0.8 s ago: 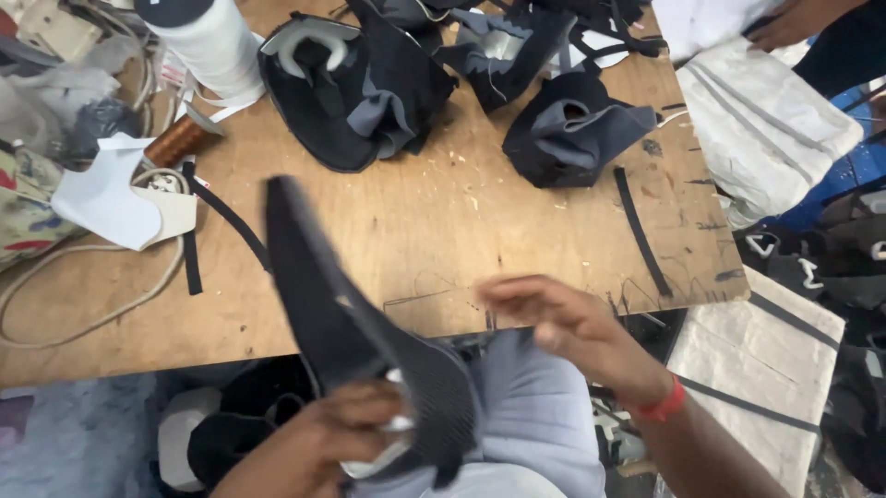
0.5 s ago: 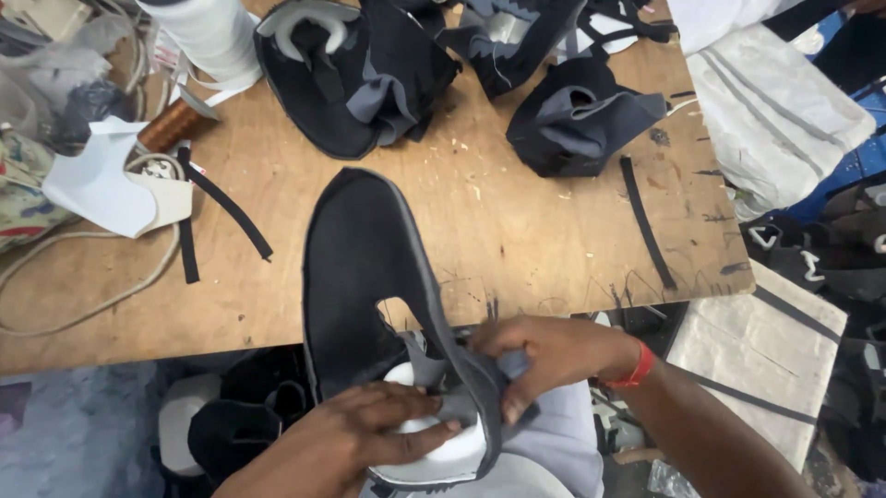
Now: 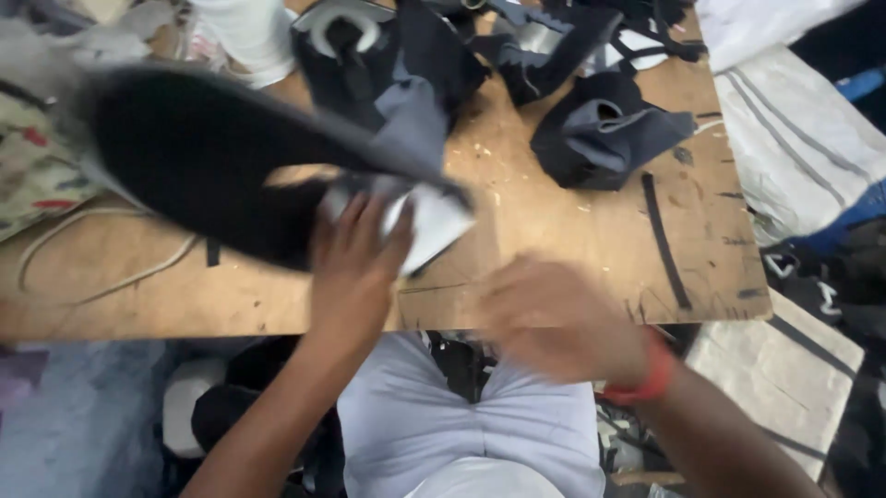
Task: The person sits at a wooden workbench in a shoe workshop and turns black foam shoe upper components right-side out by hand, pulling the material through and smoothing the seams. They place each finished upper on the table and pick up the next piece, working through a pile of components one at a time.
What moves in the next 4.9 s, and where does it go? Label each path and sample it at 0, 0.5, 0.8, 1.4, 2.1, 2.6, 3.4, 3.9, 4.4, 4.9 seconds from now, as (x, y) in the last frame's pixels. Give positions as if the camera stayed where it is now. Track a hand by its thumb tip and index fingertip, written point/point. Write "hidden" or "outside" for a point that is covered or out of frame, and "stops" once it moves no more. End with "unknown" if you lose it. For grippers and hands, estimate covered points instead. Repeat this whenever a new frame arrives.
black shoe upper with grey trim: (277, 180) (471, 208) (477, 216) (465, 211) (482, 185) (483, 232) (447, 199) (455, 219) (458, 204) (469, 228)
left hand: (394, 272)/(411, 213) (450, 257)/(450, 239) (447, 265)/(450, 249) (475, 264)/(460, 230) (468, 253)/(455, 228) (480, 237)/(482, 212) (439, 232)/(446, 209) (447, 275)/(450, 242) (443, 238)/(451, 221) (438, 252)/(447, 232)
right hand: (502, 304)/(498, 287) (482, 241)/(473, 219) (478, 234)/(477, 233) (458, 227)/(459, 226) (472, 232)/(474, 225) (494, 241)/(484, 216) (487, 247)/(481, 241) (482, 252)/(466, 222) (474, 251)/(466, 221) (480, 260)/(466, 230)

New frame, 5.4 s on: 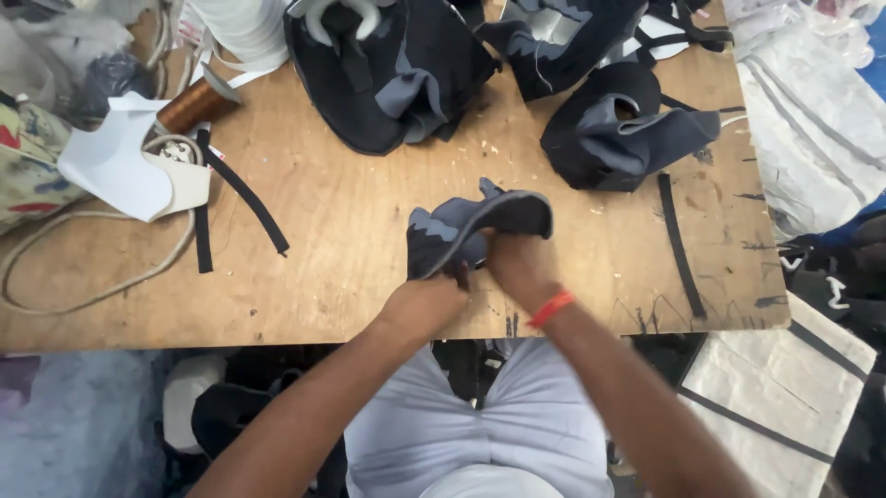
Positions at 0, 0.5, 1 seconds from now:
black shoe upper with grey trim: (475, 232) (472, 252) (376, 253)
left hand: (447, 292)/(454, 275) (490, 317)/(504, 286) (394, 267)/(395, 238)
right hand: (484, 250)/(472, 232) (438, 245)/(435, 217) (423, 246)/(425, 239)

